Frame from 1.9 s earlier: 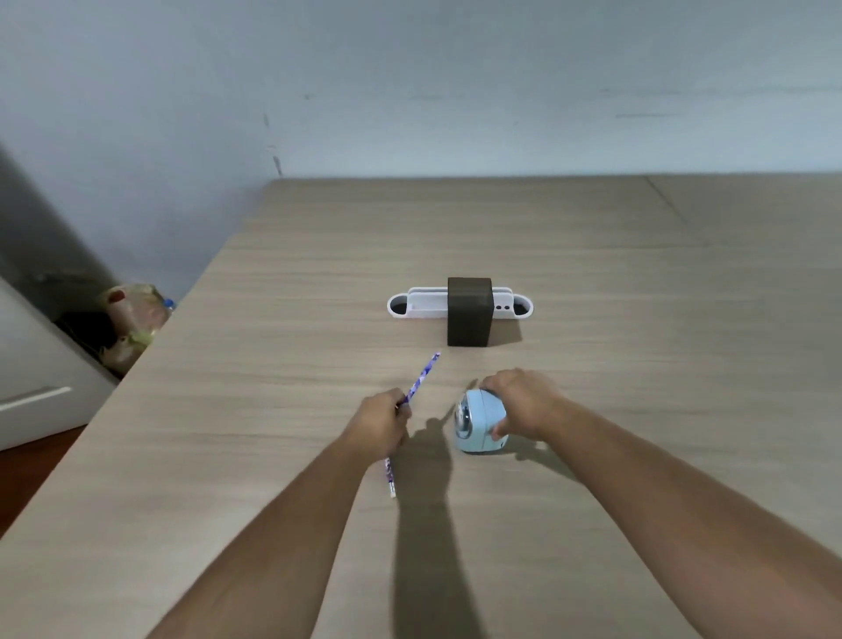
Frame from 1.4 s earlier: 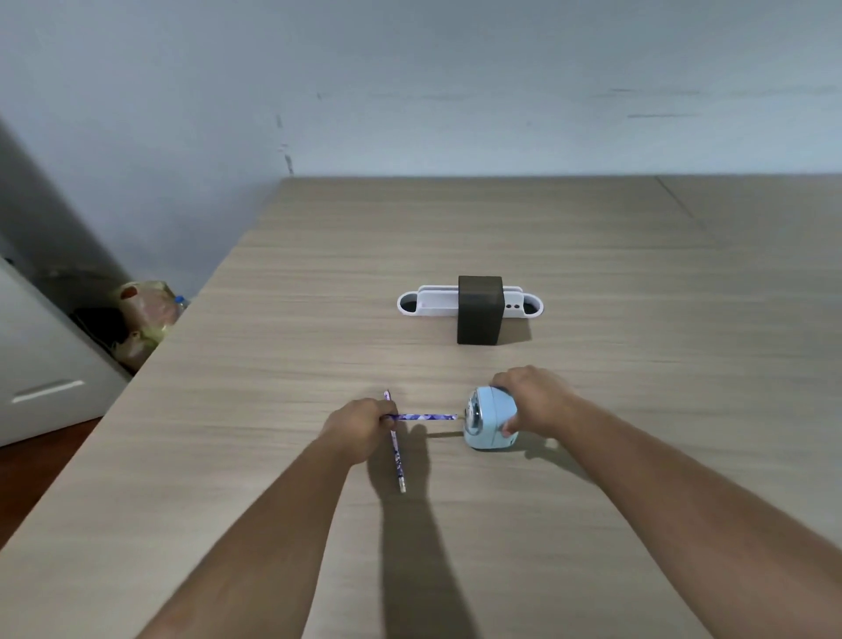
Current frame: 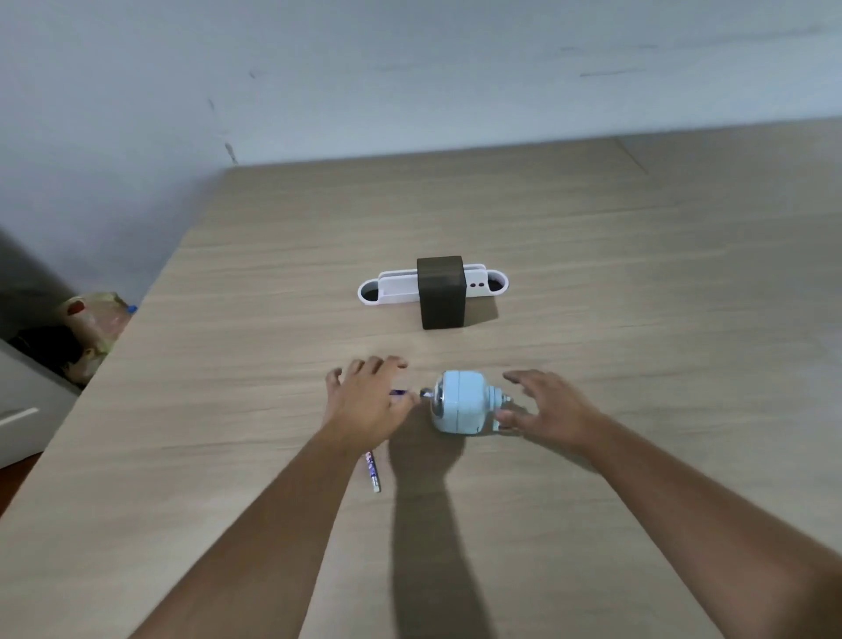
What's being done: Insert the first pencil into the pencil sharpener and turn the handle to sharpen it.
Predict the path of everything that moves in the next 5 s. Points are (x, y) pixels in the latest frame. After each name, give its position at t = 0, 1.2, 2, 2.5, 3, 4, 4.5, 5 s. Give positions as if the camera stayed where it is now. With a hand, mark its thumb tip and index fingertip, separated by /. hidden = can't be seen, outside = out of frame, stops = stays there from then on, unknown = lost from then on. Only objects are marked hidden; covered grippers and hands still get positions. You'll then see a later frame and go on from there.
light blue crank pencil sharpener: (463, 402) (486, 400) (479, 400) (480, 399) (481, 398) stops
left hand: (411, 386)/(404, 363) (475, 364)/(472, 380) (470, 357)/(466, 375) stops
right hand: (495, 418)/(505, 374) (515, 378)/(509, 376) (509, 389)/(499, 385) (505, 374)/(497, 373) (503, 362)/(495, 360) (504, 353)/(496, 350) stops

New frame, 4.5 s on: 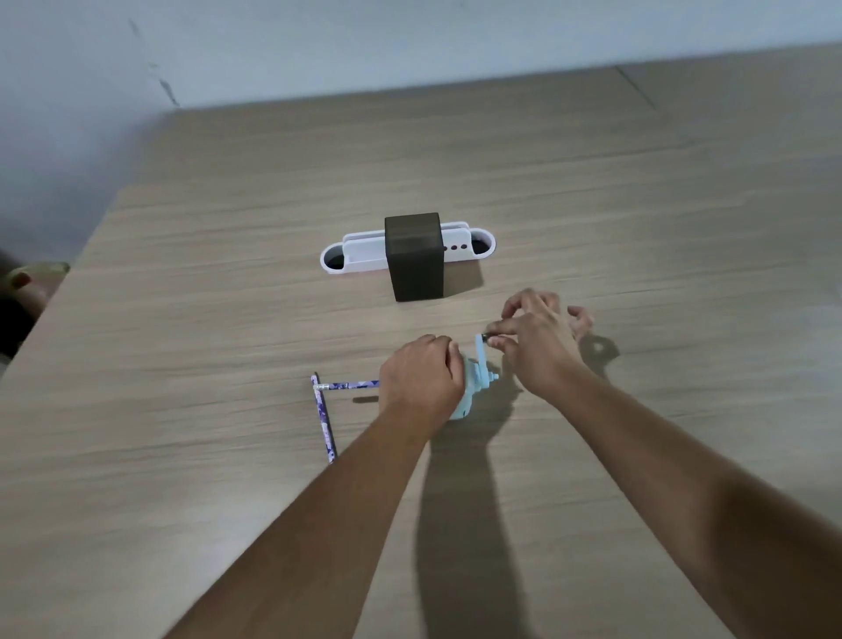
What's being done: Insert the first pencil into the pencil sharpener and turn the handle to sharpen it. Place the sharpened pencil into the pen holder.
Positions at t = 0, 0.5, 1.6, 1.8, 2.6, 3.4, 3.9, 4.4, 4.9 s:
purple patterned pencil: (364, 383) (364, 383) (364, 383) (364, 383) (364, 383) (265, 376) (339, 304) (445, 175) (422, 230)
light blue crank pencil sharpener: (464, 383) (465, 383) (466, 381) (470, 379) (451, 384) (441, 386) (448, 384) stops
left hand: (451, 337)/(447, 356) (449, 336)/(446, 358) (452, 336)/(448, 355) (453, 334)/(449, 353) (426, 321)/(427, 303) (217, 384)/(231, 383) (310, 339)/(319, 332) (380, 249)/(383, 227) (389, 248)/(393, 252)
right hand: (490, 333)/(481, 332) (493, 331)/(483, 331) (492, 342)/(480, 341) (505, 413)/(493, 416) (503, 350)/(490, 339) (439, 400)/(425, 337) (379, 286)/(374, 276) (471, 137)/(471, 147) (424, 210)/(428, 216)

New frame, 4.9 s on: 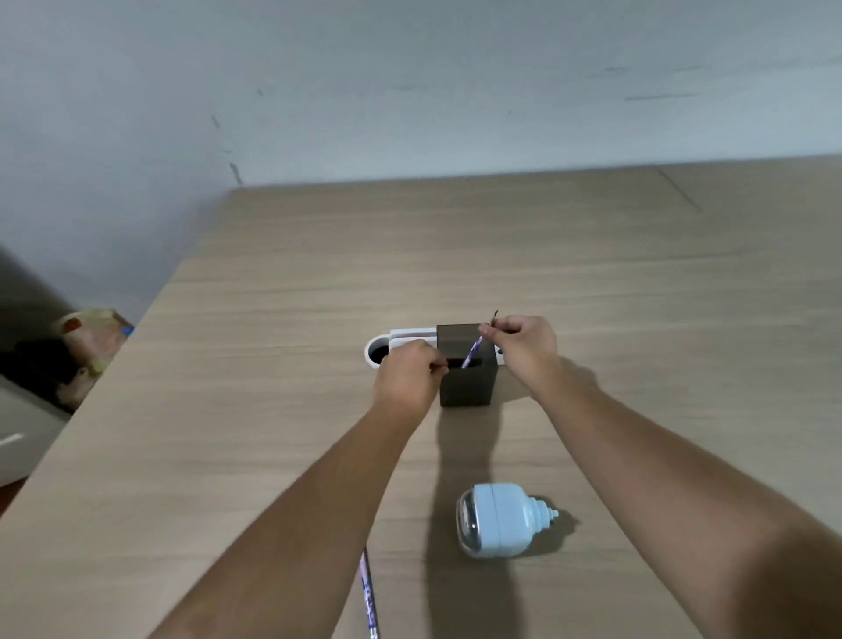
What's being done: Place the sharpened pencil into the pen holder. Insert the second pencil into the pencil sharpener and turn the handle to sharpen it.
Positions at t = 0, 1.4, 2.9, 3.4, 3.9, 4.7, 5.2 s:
purple patterned pencil: (368, 593) (385, 562) (408, 515) stops
light blue crank pencil sharpener: (499, 520) (486, 519) (503, 511) (510, 515) (512, 516) (508, 506) (509, 505)
left hand: (440, 362)/(443, 364) (350, 581)/(357, 576) (503, 566)/(502, 462) (509, 560)/(502, 478) (510, 565)/(500, 480) (512, 555)/(497, 478) (511, 552)/(498, 475)
right hand: (477, 326)/(480, 331) (489, 551)/(477, 476) (558, 558)/(546, 513) (554, 486)/(546, 477) (558, 500)/(548, 491) (556, 535)/(547, 530) (555, 549)/(551, 548)

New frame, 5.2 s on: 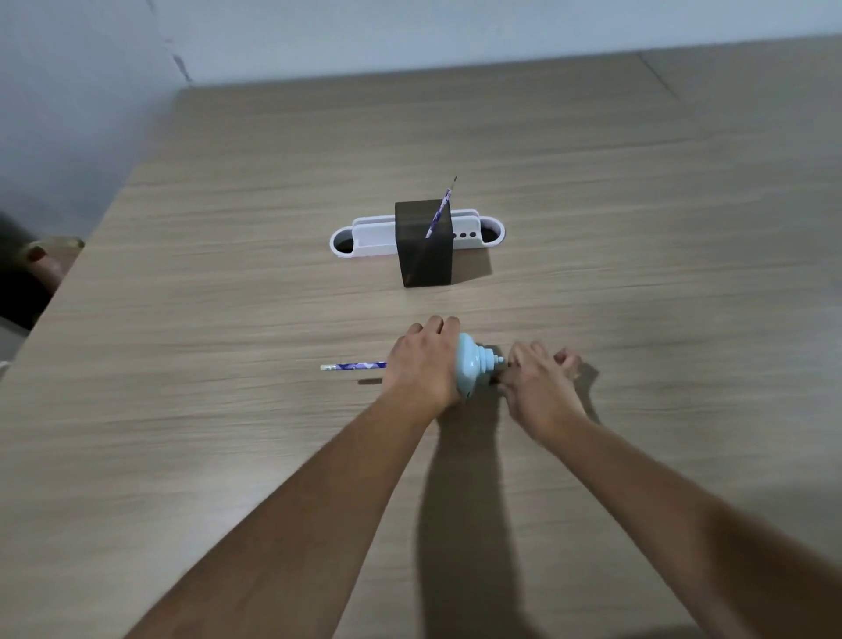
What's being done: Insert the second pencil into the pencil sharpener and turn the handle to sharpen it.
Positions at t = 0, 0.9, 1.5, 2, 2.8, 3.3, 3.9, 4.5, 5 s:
left hand: (463, 393)/(453, 331) (464, 392)/(452, 328) (467, 388)/(453, 329) (465, 390)/(453, 329) (466, 388)/(456, 324) (466, 386)/(457, 321) (466, 385)/(454, 321) (467, 385)/(457, 324) (472, 400)/(457, 314)
right hand: (504, 392)/(501, 392) (487, 311)/(481, 305) (502, 334)/(486, 330) (493, 311)/(482, 310) (509, 398)/(506, 402) (507, 386)/(502, 389) (508, 393)/(504, 396) (514, 318)/(505, 321) (510, 372)/(500, 368)

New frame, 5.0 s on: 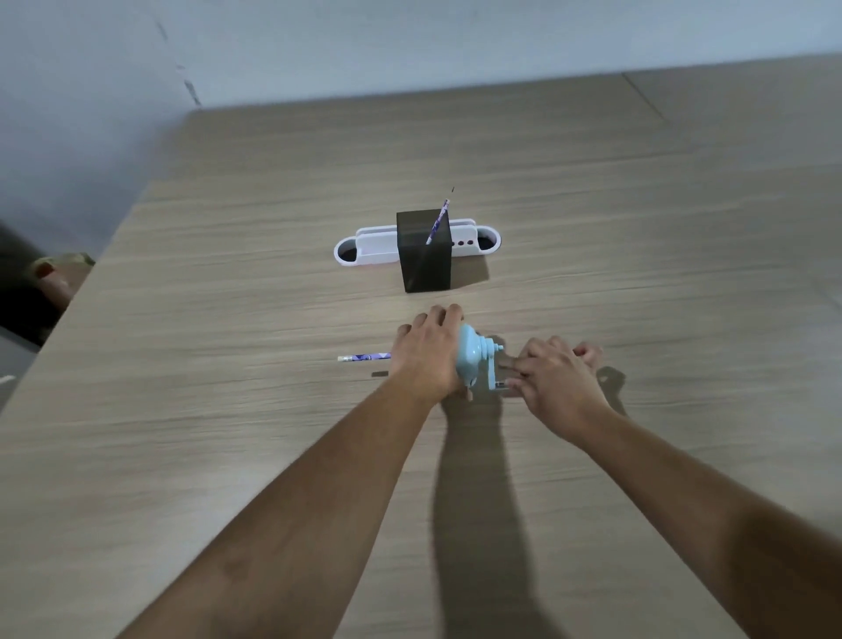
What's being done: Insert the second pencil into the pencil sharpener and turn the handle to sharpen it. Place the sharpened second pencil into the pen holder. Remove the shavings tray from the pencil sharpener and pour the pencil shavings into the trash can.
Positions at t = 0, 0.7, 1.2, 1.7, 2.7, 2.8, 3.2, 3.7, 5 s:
purple patterned pencil: (378, 356) (389, 360) (318, 334) (398, 276) (435, 223) (436, 223) (443, 221) stops
light blue crank pencil sharpener: (467, 354) (450, 361) (440, 361) (448, 361) stops
left hand: (472, 398)/(456, 317) (352, 355)/(356, 363) (269, 358)/(279, 359) (358, 326)/(372, 330) (409, 255)/(406, 254) (410, 253)/(407, 252) (401, 249)/(392, 230) (427, 346)/(428, 312) (446, 370)/(444, 319)
right hand: (508, 371)/(498, 367) (448, 373)/(437, 315) (438, 373)/(429, 315) (418, 248)/(413, 249) (441, 203)/(442, 206) (444, 204)/(446, 204) (469, 198)/(469, 198) (473, 340)/(469, 311) (451, 393)/(479, 360)

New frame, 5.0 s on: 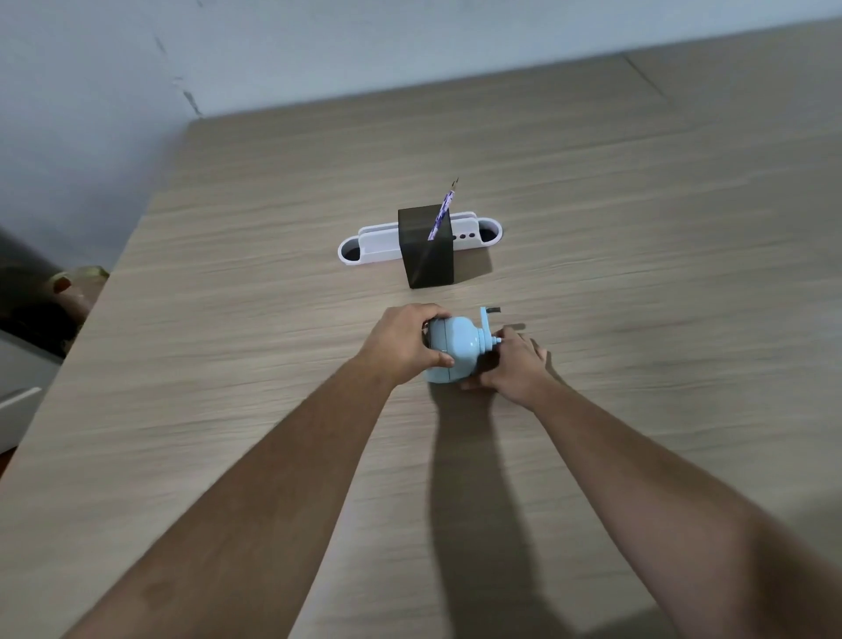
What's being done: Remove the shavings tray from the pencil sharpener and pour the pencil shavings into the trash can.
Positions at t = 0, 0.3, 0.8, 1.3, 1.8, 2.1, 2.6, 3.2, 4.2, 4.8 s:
light blue crank pencil sharpener: (454, 349) (454, 350) (457, 351) (455, 379) hidden hidden hidden hidden hidden hidden
small translucent blue shavings tray: (483, 368) (490, 361) (550, 333) (165, 469) outside outside outside outside outside outside
left hand: (452, 363)/(448, 313) (453, 364)/(449, 313) (460, 366)/(453, 291) (192, 526)/(142, 466) outside outside outside outside outside outside
right hand: (459, 385)/(486, 351) (485, 380)/(495, 337) (559, 368)/(561, 312) (207, 503)/(172, 417) outside outside outside outside outside outside

